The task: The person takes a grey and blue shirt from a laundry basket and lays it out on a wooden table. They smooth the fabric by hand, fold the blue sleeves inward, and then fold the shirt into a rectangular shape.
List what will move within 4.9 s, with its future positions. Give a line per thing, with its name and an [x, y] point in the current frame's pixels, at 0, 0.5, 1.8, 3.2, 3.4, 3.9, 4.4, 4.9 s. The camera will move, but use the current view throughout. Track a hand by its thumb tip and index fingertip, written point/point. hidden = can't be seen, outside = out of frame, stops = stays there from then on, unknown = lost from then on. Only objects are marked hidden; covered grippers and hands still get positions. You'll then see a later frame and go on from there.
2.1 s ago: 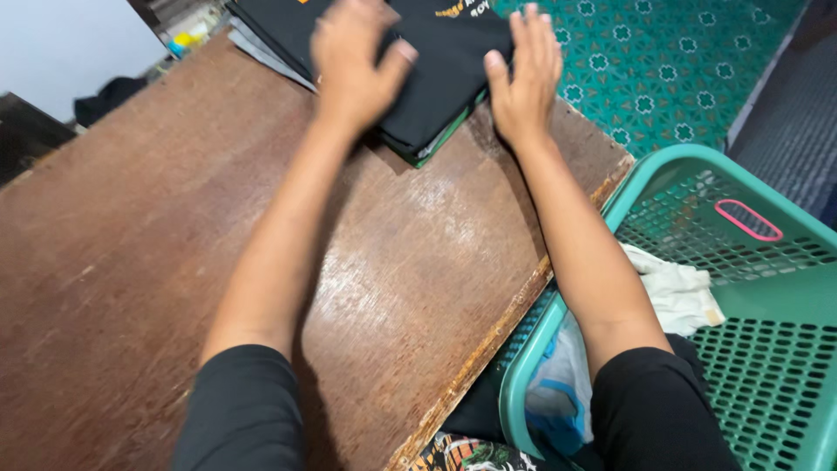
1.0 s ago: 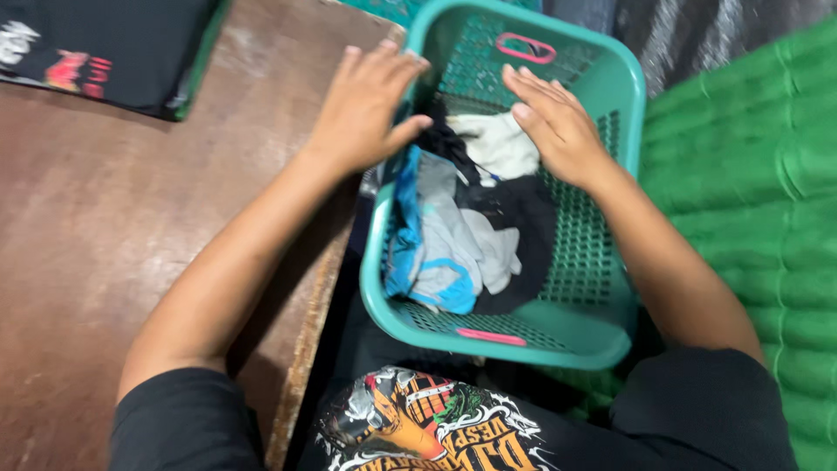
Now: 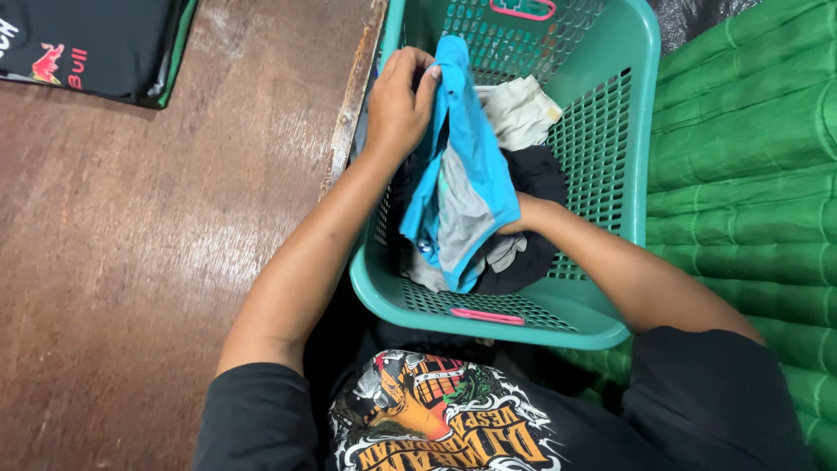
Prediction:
grey and blue shirt: [458, 183] [464, 200] [323, 191] [82, 351] [85, 357] [52, 366] [49, 367] [8, 370]
left hand: [436, 67]/[429, 64] [498, 185]/[466, 151] [193, 41]/[209, 35] outside outside outside outside outside
right hand: [467, 229]/[451, 201] [513, 130]/[507, 125] [364, 248]/[359, 202] outside [33, 240]/[12, 196] [17, 226]/[28, 199] [31, 275]/[11, 203] [26, 169]/[34, 153]

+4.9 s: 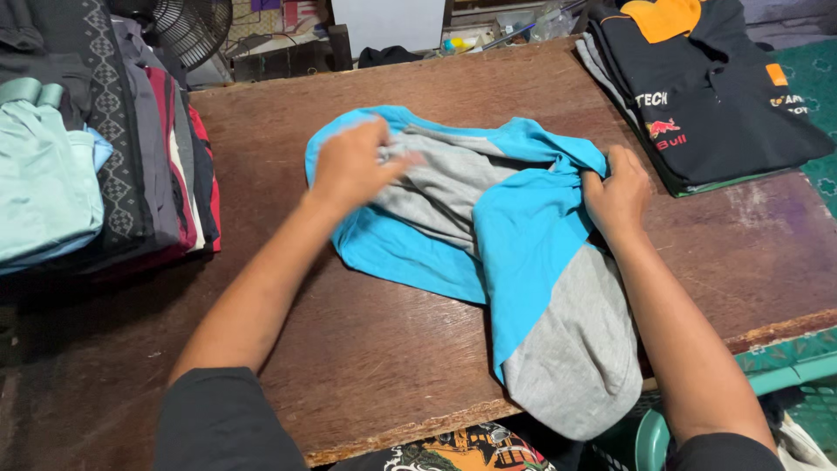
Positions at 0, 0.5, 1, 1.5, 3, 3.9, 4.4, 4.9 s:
grey and blue shirt: [490, 229] [486, 156] [467, 147] [470, 151] [462, 145] [454, 153] [505, 206] [486, 98]
left hand: [419, 162]/[380, 149] [348, 113]/[345, 107] [409, 169]/[411, 155] [408, 175]/[406, 163] [337, 129]/[329, 133] [350, 147]/[326, 143] [312, 261]/[319, 244] unknown
right hand: [590, 167]/[604, 166] [663, 141]/[664, 138] [593, 199]/[617, 157] [607, 159]/[615, 142] [606, 170]/[611, 151] [575, 192]/[580, 197] [708, 85]/[697, 97] [740, 64]/[742, 79]

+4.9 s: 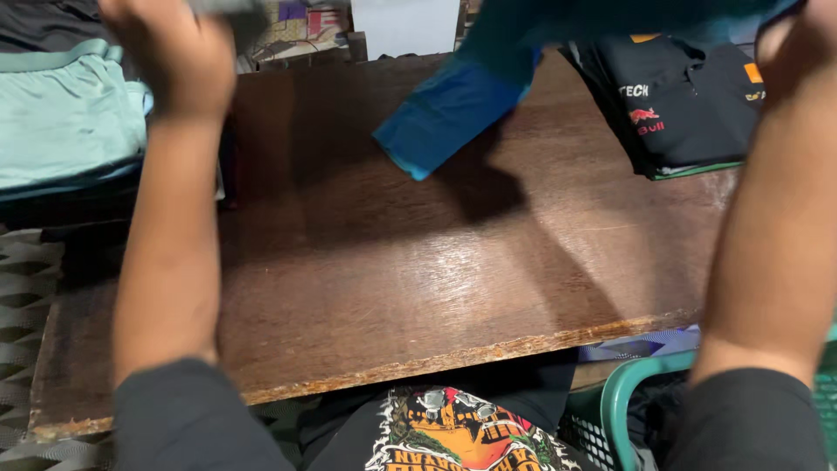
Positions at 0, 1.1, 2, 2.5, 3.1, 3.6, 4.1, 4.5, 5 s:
grey and blue shirt: [484, 72] [440, 169] [442, 220] [445, 217] [456, 211] [446, 217] [445, 211] [445, 212] [453, 210]
right hand: [728, 38]/[730, 54] [645, 249]/[666, 229] [474, 38]/[464, 20] [466, 53]/[464, 52] outside [508, 37]/[513, 38] [515, 31]/[519, 29] [516, 26]/[525, 3] [540, 89]/[557, 68]

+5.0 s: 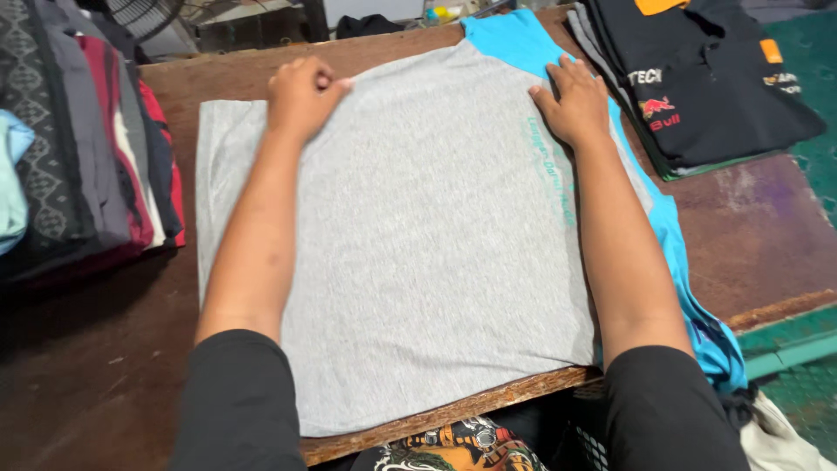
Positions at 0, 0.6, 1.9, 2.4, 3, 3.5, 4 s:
grey and blue shirt: [445, 229] [434, 232] [423, 236] [431, 233] [438, 229] [440, 236] [430, 236]
left hand: [348, 89]/[325, 81] [258, 103]/[244, 107] [205, 89]/[204, 90] [209, 96]/[214, 93] [202, 98]/[206, 97] [329, 127]/[321, 112] [300, 135]/[263, 98]
right hand: [534, 91]/[550, 67] [532, 95]/[549, 72] [461, 85]/[469, 61] [308, 145]/[322, 96] [430, 116]/[457, 74] stops

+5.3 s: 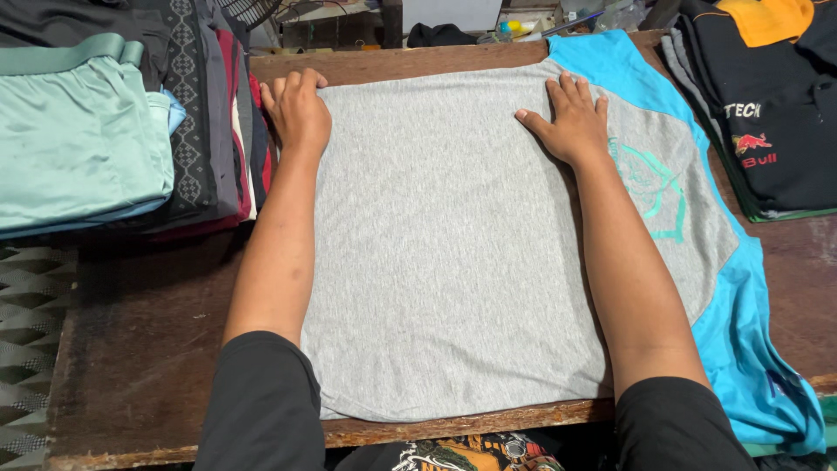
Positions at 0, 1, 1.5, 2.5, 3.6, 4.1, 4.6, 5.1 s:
left hand: [308, 95]/[321, 85] [298, 96]/[306, 91] [291, 90]/[294, 85] [440, 142]/[429, 102] [442, 146]/[427, 102] [450, 135]/[438, 99] [582, 113]/[569, 72] [583, 111]/[570, 71]
right hand: [518, 118]/[553, 81] [521, 117]/[557, 81] [522, 117]/[557, 81] [524, 115]/[559, 78] [607, 111]/[628, 79] [579, 124]/[593, 89] [636, 102]/[655, 68] [645, 96]/[675, 69]

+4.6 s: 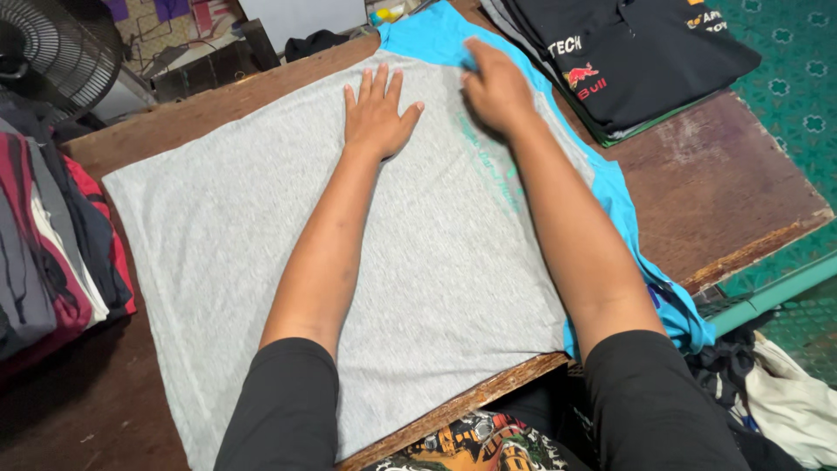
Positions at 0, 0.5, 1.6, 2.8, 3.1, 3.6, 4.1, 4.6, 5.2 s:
grey and blue shirt: [392, 242] [392, 244] [391, 240] [385, 256] [379, 254] [382, 253] [392, 253] [402, 241] [400, 247]
left hand: [420, 107]/[396, 71] [419, 105]/[396, 71] [295, 146]/[274, 114] [195, 186]/[145, 171] [191, 187]/[144, 171] [194, 187]/[150, 170] [190, 190]/[146, 173] [349, 154]/[320, 118] [362, 156]/[333, 119]
right hand: [463, 82]/[469, 45] [474, 72]/[492, 39] [434, 103]/[445, 65] [358, 130]/[359, 86] [211, 202]/[202, 160] [365, 139]/[374, 97] [407, 122]/[424, 83] [412, 118]/[430, 78] [400, 129]/[410, 89]

